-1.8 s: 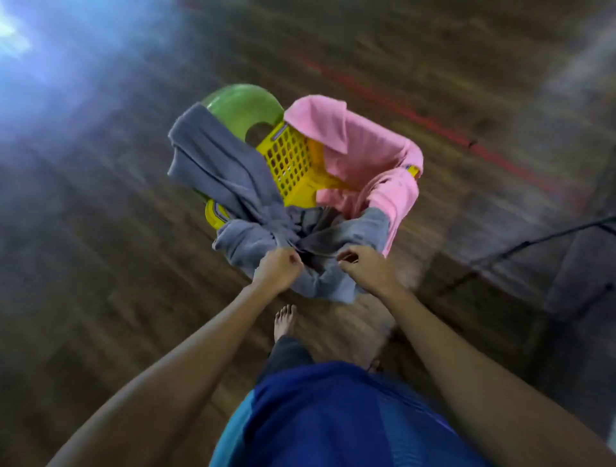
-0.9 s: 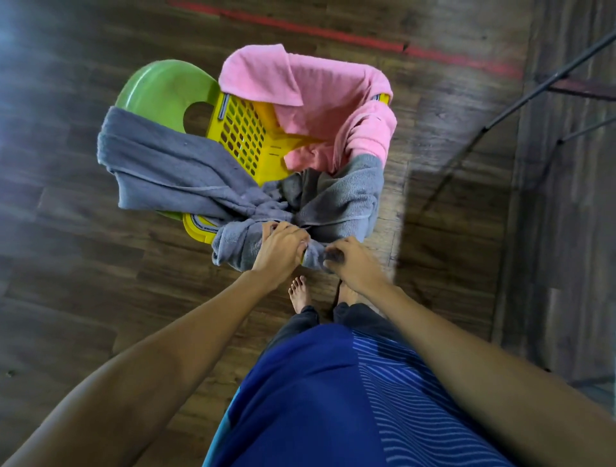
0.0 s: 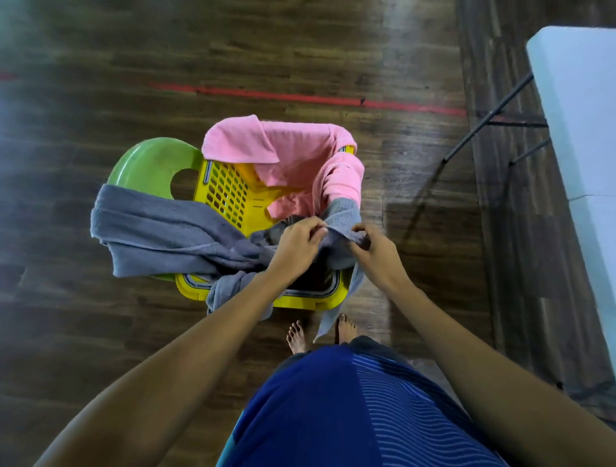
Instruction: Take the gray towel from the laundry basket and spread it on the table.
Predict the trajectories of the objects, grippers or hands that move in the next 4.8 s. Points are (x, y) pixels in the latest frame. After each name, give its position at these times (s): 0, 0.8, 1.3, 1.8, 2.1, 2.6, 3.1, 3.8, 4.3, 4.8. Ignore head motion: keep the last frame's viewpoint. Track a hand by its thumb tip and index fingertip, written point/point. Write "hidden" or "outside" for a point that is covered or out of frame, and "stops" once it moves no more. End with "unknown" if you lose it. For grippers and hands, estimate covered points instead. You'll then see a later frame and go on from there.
gray towel: (335, 243) (341, 239) (329, 241) (333, 232) (326, 229) (337, 221) (329, 220) (339, 222) (334, 222) (346, 213)
left hand: (324, 228)/(324, 228) (305, 235)/(305, 241) (345, 193)/(339, 202) (307, 204)/(304, 211) (354, 177)/(347, 184) (310, 176)/(300, 191) (346, 167)/(342, 164) (347, 162)/(334, 160) (348, 160)/(340, 151) (323, 140)/(330, 133)
right hand: (347, 241)/(350, 231) (397, 213)/(391, 212) (354, 202)/(351, 201) (394, 192)/(391, 203) (352, 184)/(348, 193) (399, 170)/(400, 187) (357, 169)/(360, 175) (359, 169)/(355, 151) (342, 171)/(336, 169) (397, 154)/(399, 156)

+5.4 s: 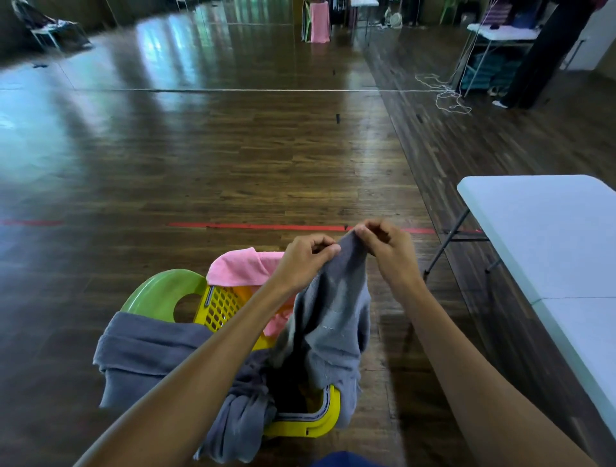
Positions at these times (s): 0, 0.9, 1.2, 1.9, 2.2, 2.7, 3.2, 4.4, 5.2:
gray towel: (332, 318) (342, 318) (333, 322) (336, 318) (334, 322) (340, 313) (339, 318) (392, 275) (479, 155)
left hand: (339, 248)/(342, 250) (331, 258)/(334, 270) (336, 250)/(342, 258) (316, 262)/(316, 273) (336, 251)/(341, 258) (311, 256)/(308, 268) (327, 251)/(328, 258) (397, 188)/(396, 197) (469, 68)/(476, 71)
right hand: (359, 229)/(355, 230) (383, 229)/(371, 232) (341, 251)/(341, 247) (363, 233)/(365, 240) (338, 254)/(339, 254) (375, 231)/(369, 232) (348, 244)/(353, 248) (437, 185)/(437, 193) (494, 77)/(499, 82)

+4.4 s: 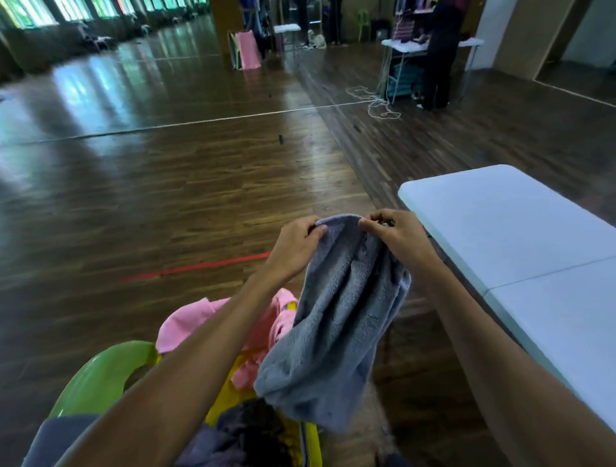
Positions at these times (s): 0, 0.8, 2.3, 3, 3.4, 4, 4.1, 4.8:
gray towel: (335, 323) (371, 207) (402, 173) (433, 161) (460, 200) (462, 212) (460, 211) (454, 217)
left hand: (322, 229)/(323, 240) (373, 94)/(380, 96) (370, 104)/(372, 107) (402, 125)/(405, 124) (437, 188)/(439, 184) (464, 216)/(455, 225) (457, 209)/(453, 214) (470, 221)/(441, 206)
right hand: (359, 221)/(362, 227) (397, 100)/(402, 104) (467, 102)/(462, 101) (542, 113)/(534, 110) (569, 183)/(563, 183) (581, 225)/(579, 225) (578, 221)/(581, 225) (502, 202)/(513, 197)

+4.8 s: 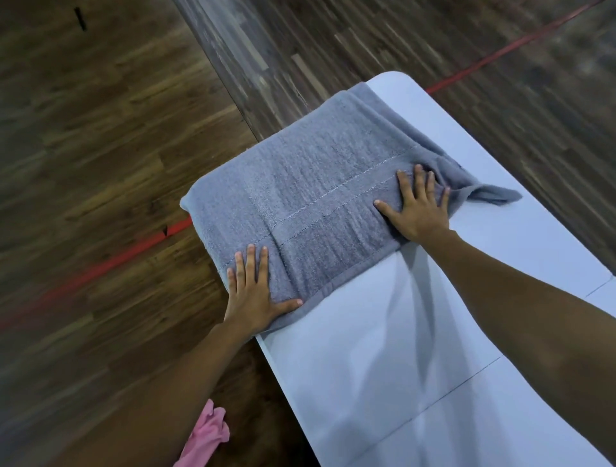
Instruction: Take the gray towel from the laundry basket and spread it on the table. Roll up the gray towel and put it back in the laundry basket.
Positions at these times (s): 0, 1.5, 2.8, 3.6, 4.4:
gray towel: (322, 197) outside (582, 466) stops
left hand: (303, 299)/(261, 246) outside outside outside outside
right hand: (378, 201)/(401, 174) outside outside outside outside

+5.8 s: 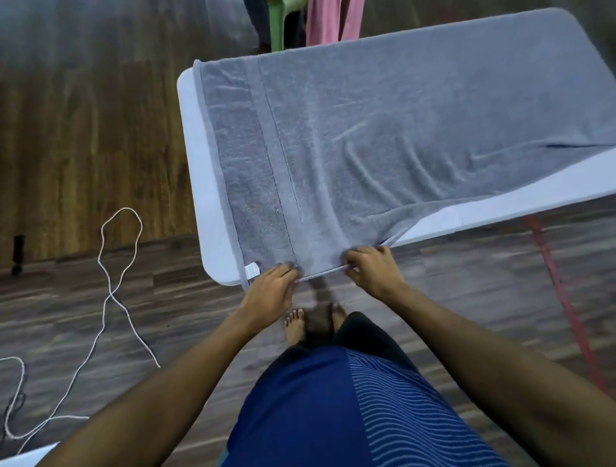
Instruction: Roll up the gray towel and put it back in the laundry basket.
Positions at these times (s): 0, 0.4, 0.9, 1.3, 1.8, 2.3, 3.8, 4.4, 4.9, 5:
gray towel: (404, 140) (416, 137) (414, 138) (409, 149) (401, 146) (405, 147) (400, 147) (399, 140) (360, 141) (360, 141)
left hand: (293, 281)/(296, 278) (331, 290)/(327, 269) (374, 276)/(380, 270) (421, 269)/(417, 249) (455, 258)/(460, 248) (551, 251)/(545, 231) outside outside (611, 195)/(609, 198) (587, 200)/(583, 202)
right hand: (347, 271)/(346, 266) (398, 268)/(392, 261) (454, 250)/(444, 239) (472, 256)/(469, 251) (500, 244)/(491, 232) (565, 235)/(559, 232) outside outside outside outside

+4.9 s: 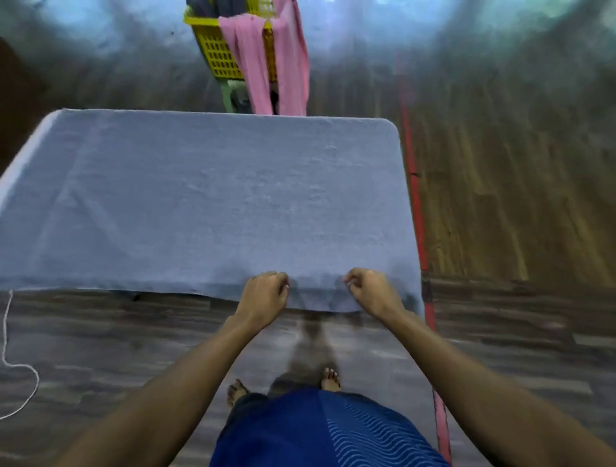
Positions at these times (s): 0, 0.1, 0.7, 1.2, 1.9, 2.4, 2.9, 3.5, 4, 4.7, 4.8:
gray towel: (221, 204) (221, 204) (221, 204) (221, 204) (221, 204) (221, 204) (221, 204) (232, 225) (231, 221) (226, 218) (227, 219)
left hand: (282, 286)/(284, 289) (247, 282)/(249, 284) outside outside outside outside (48, 123)/(66, 121) (66, 128)/(92, 120) (72, 121)/(95, 115) (61, 122)/(67, 122) (60, 125)/(64, 121)
right hand: (354, 284)/(343, 285) (318, 275)/(307, 279) (43, 275)/(31, 283) outside outside (12, 148)/(16, 146) (31, 189)/(40, 190) (29, 181)/(43, 196) (7, 195)/(25, 200) outside outside

